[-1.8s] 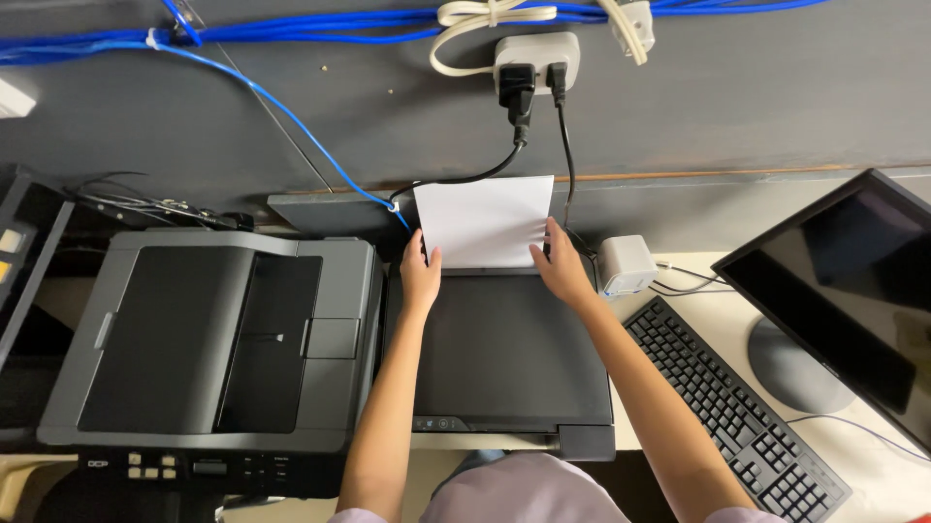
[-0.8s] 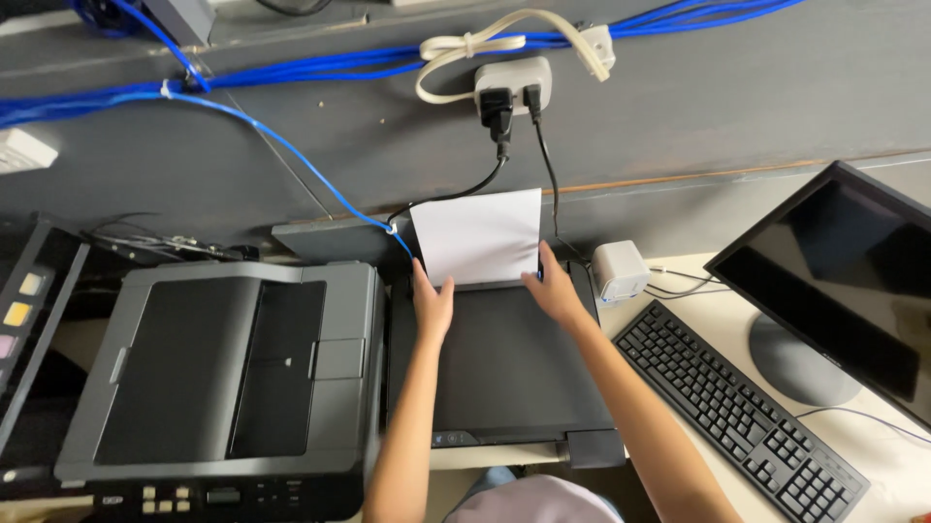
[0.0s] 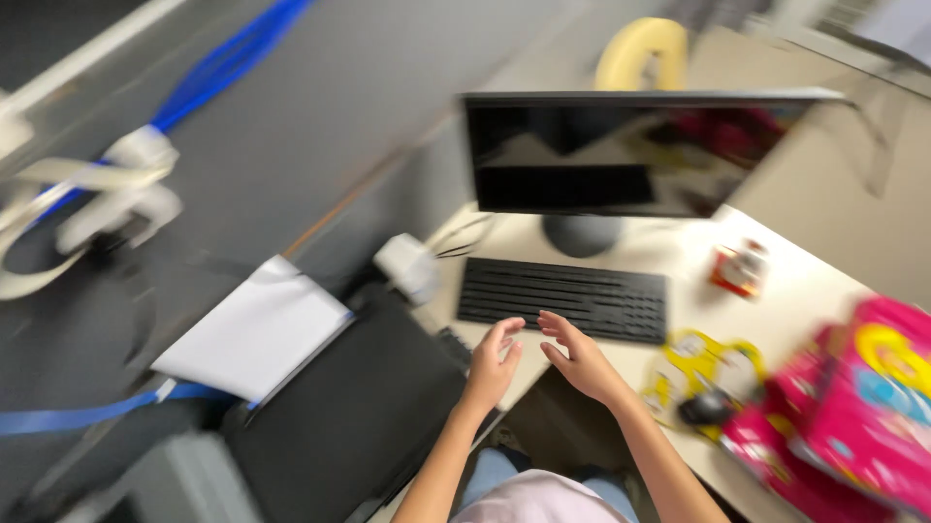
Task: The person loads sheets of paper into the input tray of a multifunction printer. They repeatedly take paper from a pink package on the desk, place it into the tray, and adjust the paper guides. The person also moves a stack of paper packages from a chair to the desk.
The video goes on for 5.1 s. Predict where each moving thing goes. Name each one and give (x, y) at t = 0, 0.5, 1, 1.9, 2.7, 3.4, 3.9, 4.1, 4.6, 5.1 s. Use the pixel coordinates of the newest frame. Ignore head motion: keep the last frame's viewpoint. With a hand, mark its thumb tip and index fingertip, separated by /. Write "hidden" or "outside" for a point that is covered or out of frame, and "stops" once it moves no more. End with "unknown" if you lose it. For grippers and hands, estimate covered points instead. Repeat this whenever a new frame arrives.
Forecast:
stack of white paper sheets: hidden hidden hidden hidden (775, 451) (793, 481) outside outside outside (929, 408)
pink Copy One paper package: (880, 400) (880, 400) (880, 400) (920, 399) outside stops
left hand: (519, 342)/(519, 320) (732, 440)/(739, 421) (740, 428)/(739, 432) (750, 420)/(754, 426) (720, 426)/(723, 429) (743, 450)/(733, 427) (785, 512)/(780, 486) (817, 515)/(810, 488) (861, 436)/(863, 411) (838, 378)/(839, 360)
right hand: (542, 348)/(543, 314) (748, 447)/(765, 421) (811, 490)/(806, 478) (833, 483)/(823, 468) (806, 472)/(800, 468) outside outside outside outside outside

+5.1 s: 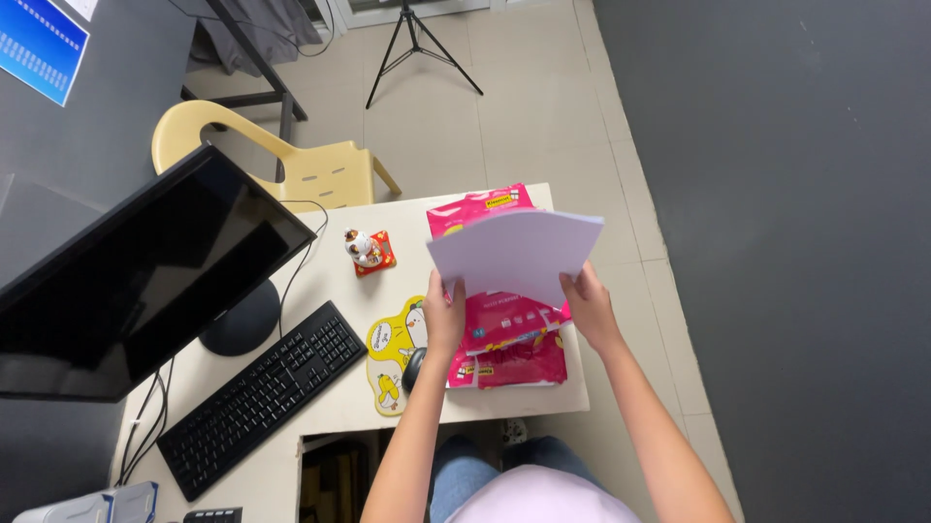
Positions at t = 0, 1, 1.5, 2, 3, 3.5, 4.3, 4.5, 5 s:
stack of white paper sheets: (514, 256) (275, 378) outside outside outside outside outside outside outside
left hand: (460, 281)/(452, 268) (267, 429)/(272, 420) outside outside outside outside outside outside outside
right hand: (561, 276)/(562, 251) (397, 342)/(393, 326) outside/(104, 515) outside outside outside outside outside outside

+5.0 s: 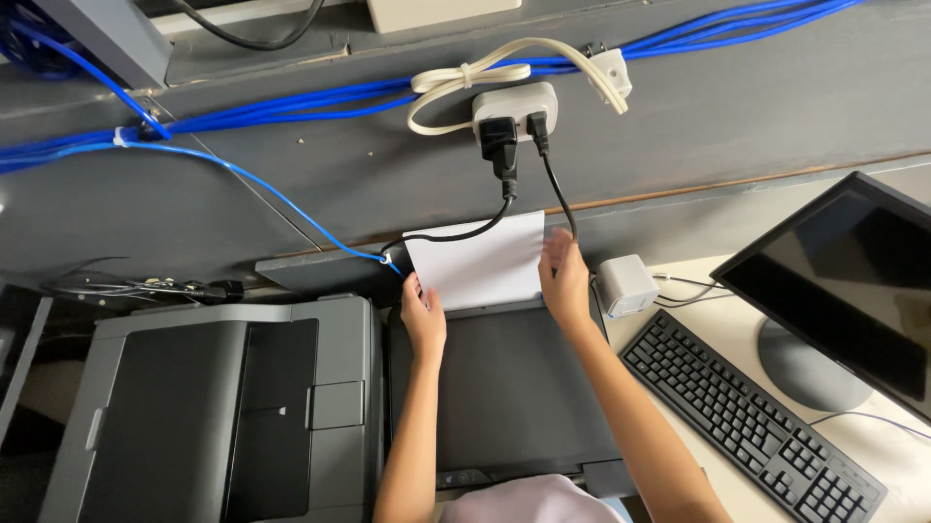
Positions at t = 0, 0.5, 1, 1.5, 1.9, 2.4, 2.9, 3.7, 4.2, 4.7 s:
left hand: (430, 287)/(419, 273) (441, 290)/(415, 271) (451, 300)/(421, 281) (603, 398)/(613, 382) outside outside outside outside outside outside
right hand: (544, 253)/(556, 230) (534, 283)/(548, 248) (540, 305)/(552, 266) (630, 415)/(648, 383) outside outside outside outside outside outside

